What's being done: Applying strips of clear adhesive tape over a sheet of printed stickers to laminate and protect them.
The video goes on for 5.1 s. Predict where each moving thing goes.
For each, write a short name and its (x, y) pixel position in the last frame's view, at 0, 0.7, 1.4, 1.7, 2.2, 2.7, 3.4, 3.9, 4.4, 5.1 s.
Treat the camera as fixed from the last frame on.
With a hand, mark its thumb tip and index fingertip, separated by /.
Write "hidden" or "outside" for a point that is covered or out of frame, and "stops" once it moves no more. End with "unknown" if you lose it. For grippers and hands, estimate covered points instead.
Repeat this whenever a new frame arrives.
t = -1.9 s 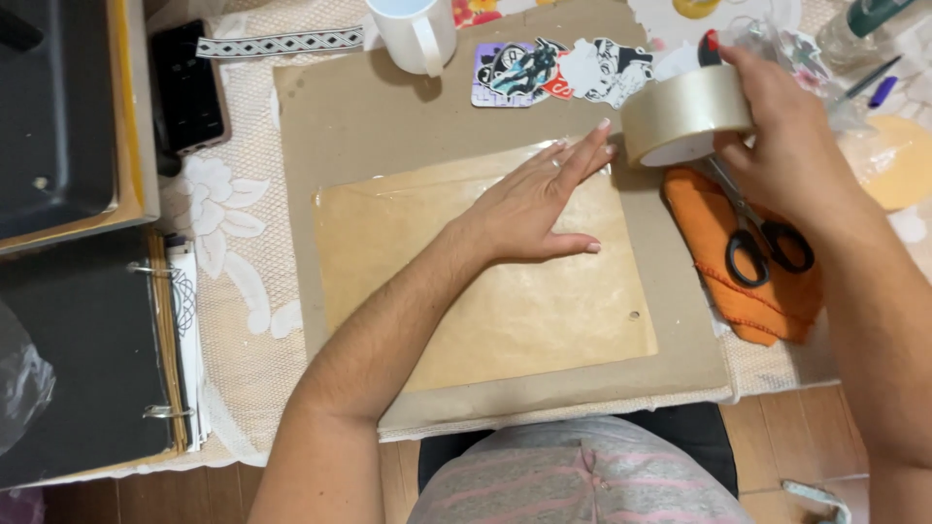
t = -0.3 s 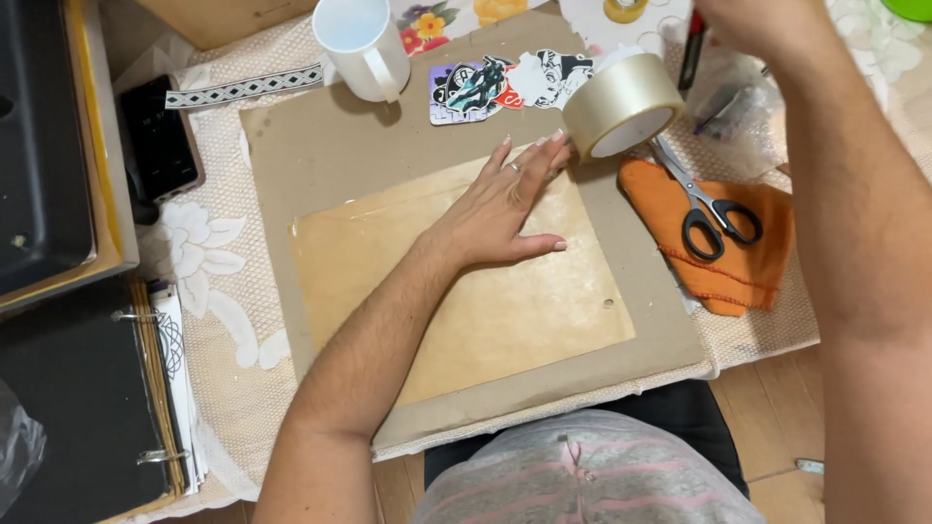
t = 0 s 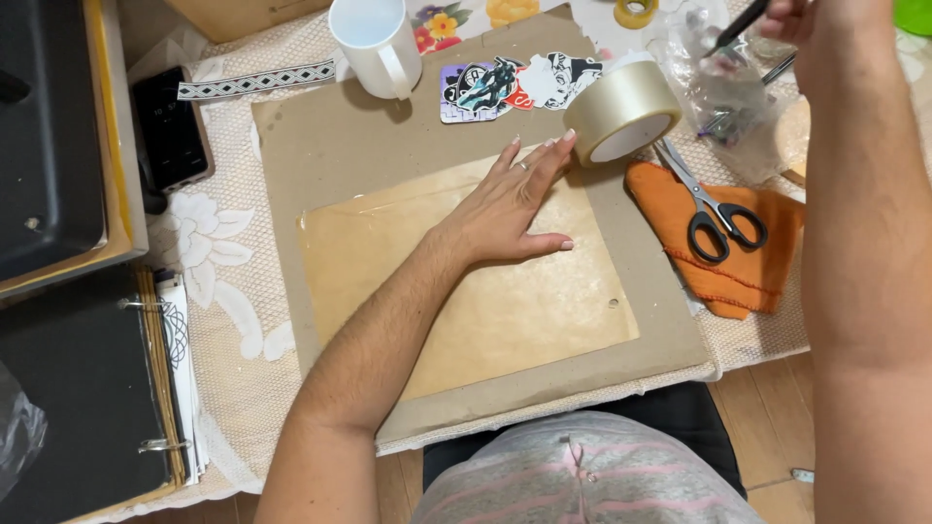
roll of clear packing tape: (623, 112) (623, 112) (623, 112) (623, 112) (640, 78) (702, 27) (688, 39) (678, 42) (670, 44) (642, 184)
black and red utility knife: (676, 97) (604, 225) (599, 214) (741, 83) (714, 40) (797, 42) (753, 95) hidden hidden (781, 123)
left hand: (577, 249)/(571, 134) (577, 244)/(574, 130) (575, 244)/(572, 127) (571, 244)/(569, 132) (569, 244)/(567, 126) (574, 240)/(582, 150) (453, 246)/(396, 173) (387, 234)/(284, 196) (357, 242)/(260, 208) (547, 192)/(442, 120)

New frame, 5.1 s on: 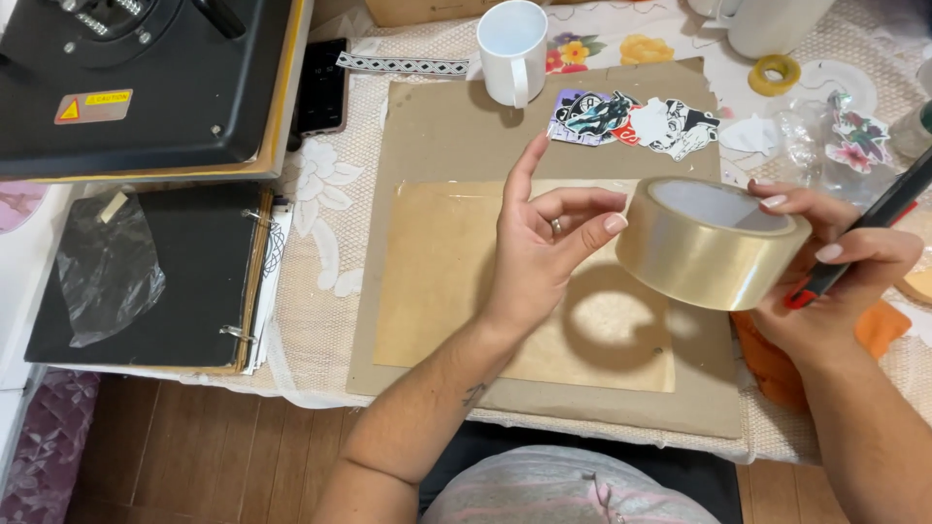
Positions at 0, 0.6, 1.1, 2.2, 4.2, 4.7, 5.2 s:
roll of clear packing tape: (711, 242) (670, 243) (726, 226) (753, 223) hidden hidden hidden
black and red utility knife: (874, 221) (834, 243) (838, 236) (829, 216) hidden hidden hidden
left hand: (616, 223)/(542, 137) (589, 209)/(508, 139) (434, 197)/(306, 164) (368, 213)/(293, 171) (384, 219)/(326, 168) (372, 217)/(333, 171) (422, 210)/(392, 157)
right hand: (724, 282)/(840, 258) (722, 273)/(780, 276) (731, 217)/(816, 226) (795, 236)/(822, 202) unknown

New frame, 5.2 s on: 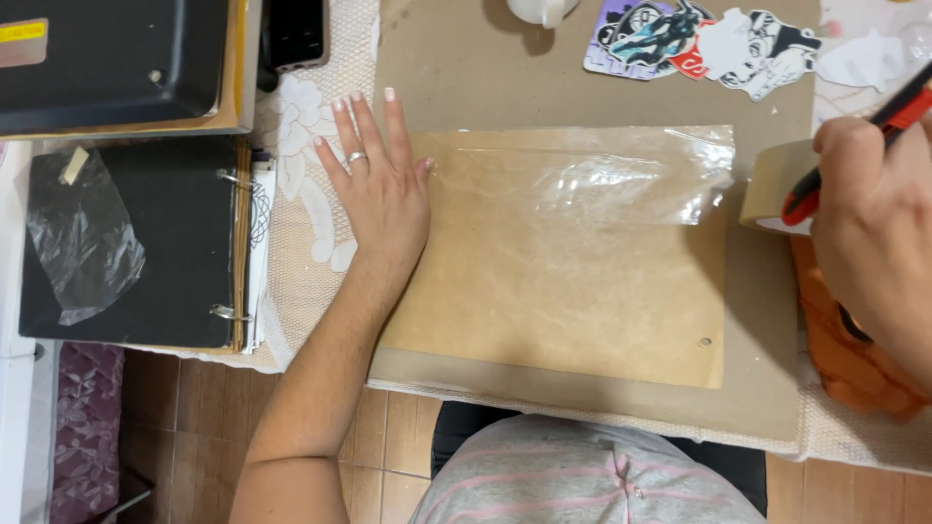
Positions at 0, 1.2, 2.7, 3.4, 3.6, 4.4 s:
roll of clear packing tape: hidden (812, 161) (859, 171) (881, 181) (882, 182) (883, 165)
black and red utility knife: hidden outside outside (755, 318) (750, 288) outside
left hand: (431, 162)/(391, 98) (722, 171)/(716, 89) (724, 241)/(759, 110) (815, 215)/(826, 33) (811, 216)/(828, 33) (808, 199)/(786, 39)

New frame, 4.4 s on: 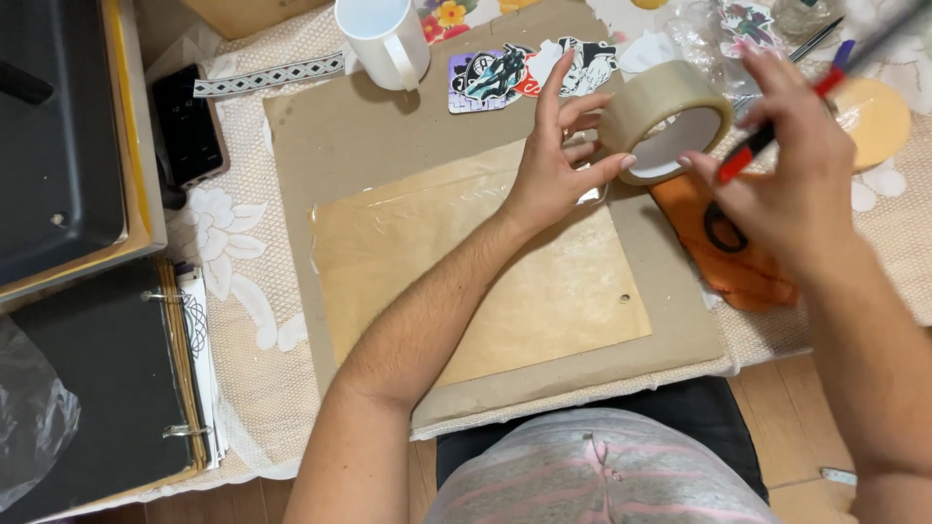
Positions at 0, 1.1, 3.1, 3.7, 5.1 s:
roll of clear packing tape: (666, 122) (668, 100) (698, 92) (706, 157) (677, 163)
black and red utility knife: (815, 92) (773, 48) (808, 94) (839, 183) (812, 164)
left hand: (631, 162)/(565, 55) (583, 155)/(553, 71) (392, 207)/(309, 158) (589, 228)/(527, 156) (433, 281)/(350, 235)
right hand: (693, 160)/(742, 99) (733, 96)/(736, 71) (815, 50)/(811, 71) (878, 131)/(823, 132) (709, 110)/(788, 155)

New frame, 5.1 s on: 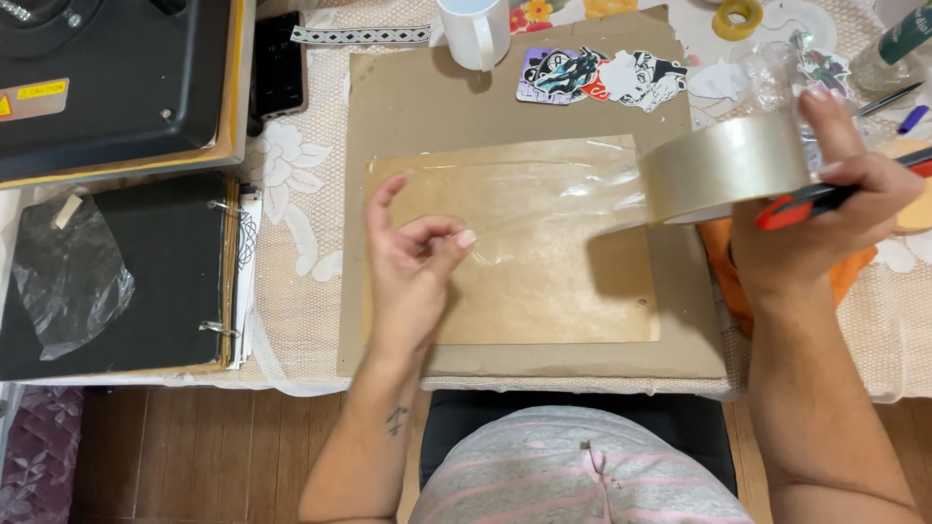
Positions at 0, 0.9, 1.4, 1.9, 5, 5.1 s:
roll of clear packing tape: (724, 169) (723, 225) (723, 230) (675, 221) hidden hidden
black and red utility knife: (852, 189) (816, 231) (768, 253) (718, 213) hidden hidden
left hand: (471, 234)/(406, 178) (341, 237)/(300, 199) (344, 245)/(302, 204) (352, 239)/(312, 207) (355, 235)/(309, 200) (349, 231)/(302, 201)
right hand: (765, 125)/(830, 175) (745, 211)/(806, 223) (743, 224)/(779, 224) (719, 201)/(704, 181) unknown

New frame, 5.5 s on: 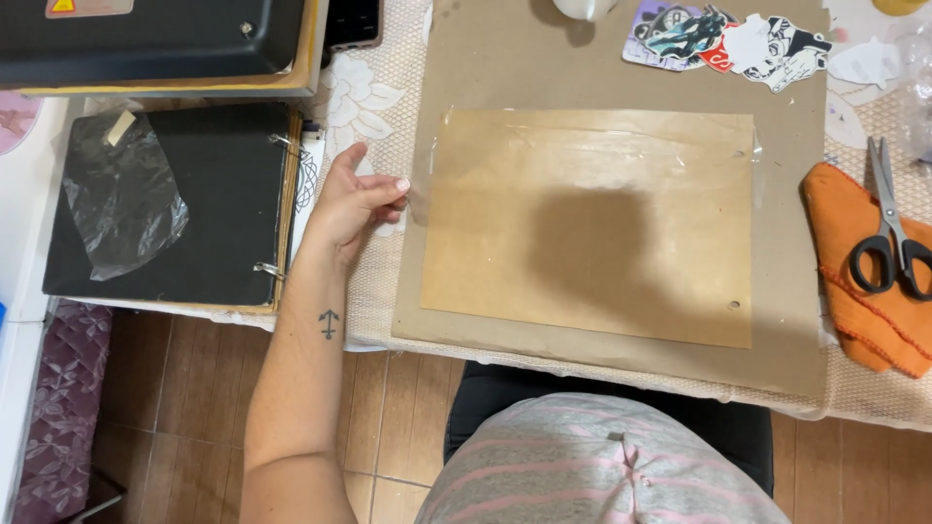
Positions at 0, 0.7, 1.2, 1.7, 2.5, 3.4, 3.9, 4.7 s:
roll of clear packing tape: hidden (832, 217) (809, 221) (769, 225) (756, 224) (756, 222) (797, 218) (837, 224)
black and red utility knife: hidden (893, 236) (929, 197) (867, 186) (820, 204) (839, 172) outside outside
left hand: (406, 189)/(362, 152) (417, 195)/(368, 141) (421, 194)/(357, 133) (420, 193)/(350, 130) (394, 179)/(336, 124) (598, 220)/(653, 143) (695, 217)/(699, 144) (732, 223)/(744, 150)

